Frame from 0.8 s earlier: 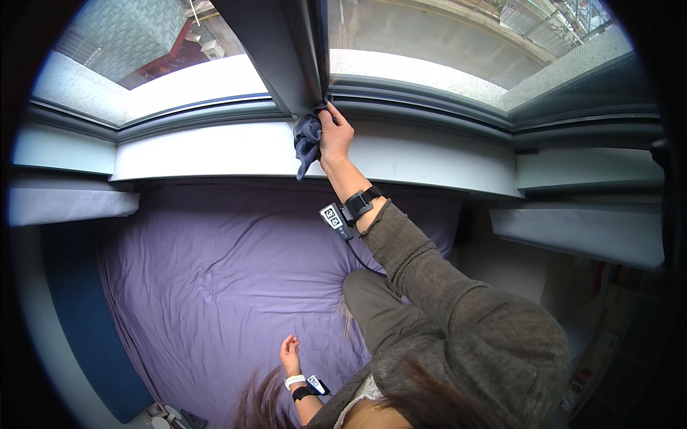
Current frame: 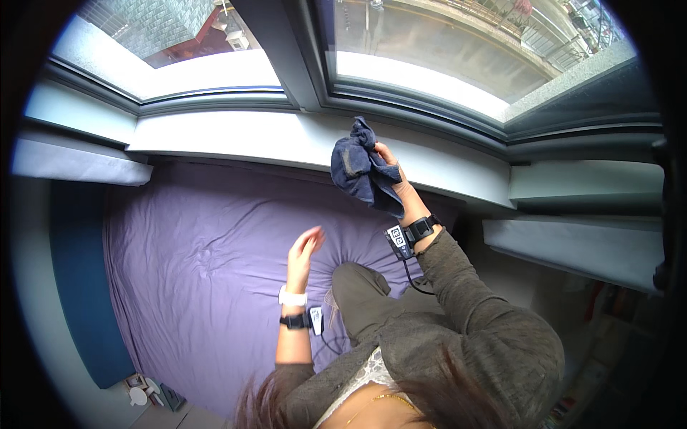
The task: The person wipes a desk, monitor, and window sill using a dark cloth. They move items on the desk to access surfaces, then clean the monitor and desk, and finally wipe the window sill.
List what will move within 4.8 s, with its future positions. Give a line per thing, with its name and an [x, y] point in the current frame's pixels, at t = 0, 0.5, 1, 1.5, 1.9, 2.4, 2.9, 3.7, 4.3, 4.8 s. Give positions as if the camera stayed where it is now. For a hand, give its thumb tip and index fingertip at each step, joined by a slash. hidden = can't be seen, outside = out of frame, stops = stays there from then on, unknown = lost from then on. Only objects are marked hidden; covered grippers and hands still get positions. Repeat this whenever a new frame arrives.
dark blue cloth: [360, 166] [395, 177] [433, 190] [489, 161] [410, 127] [328, 124] [480, 164] [488, 184] [482, 175] [487, 178]
left hand: [313, 241]/[315, 230] [362, 182]/[364, 170] [430, 184]/[432, 169] [368, 189]/[371, 181] [320, 222]/[323, 214] [272, 244]/[274, 237] [307, 236]/[310, 231] [325, 238]/[330, 233] [327, 238]/[332, 234] [318, 242]/[320, 237]
right hand: [375, 144]/[360, 139] [418, 167]/[410, 147] [440, 179]/[435, 163] [488, 162]/[500, 152] [405, 129]/[421, 121] [337, 100]/[338, 97] [474, 169]/[483, 157] [502, 177]/[514, 170] [481, 175]/[490, 168] [502, 165]/[514, 162]

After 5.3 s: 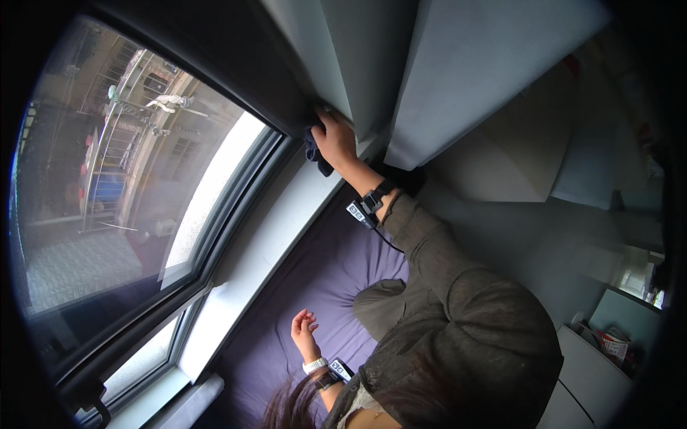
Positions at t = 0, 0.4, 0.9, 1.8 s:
right hand: [317, 126]/[318, 110] [312, 124]/[312, 110] [318, 133]/[319, 119] [319, 129]/[324, 128]

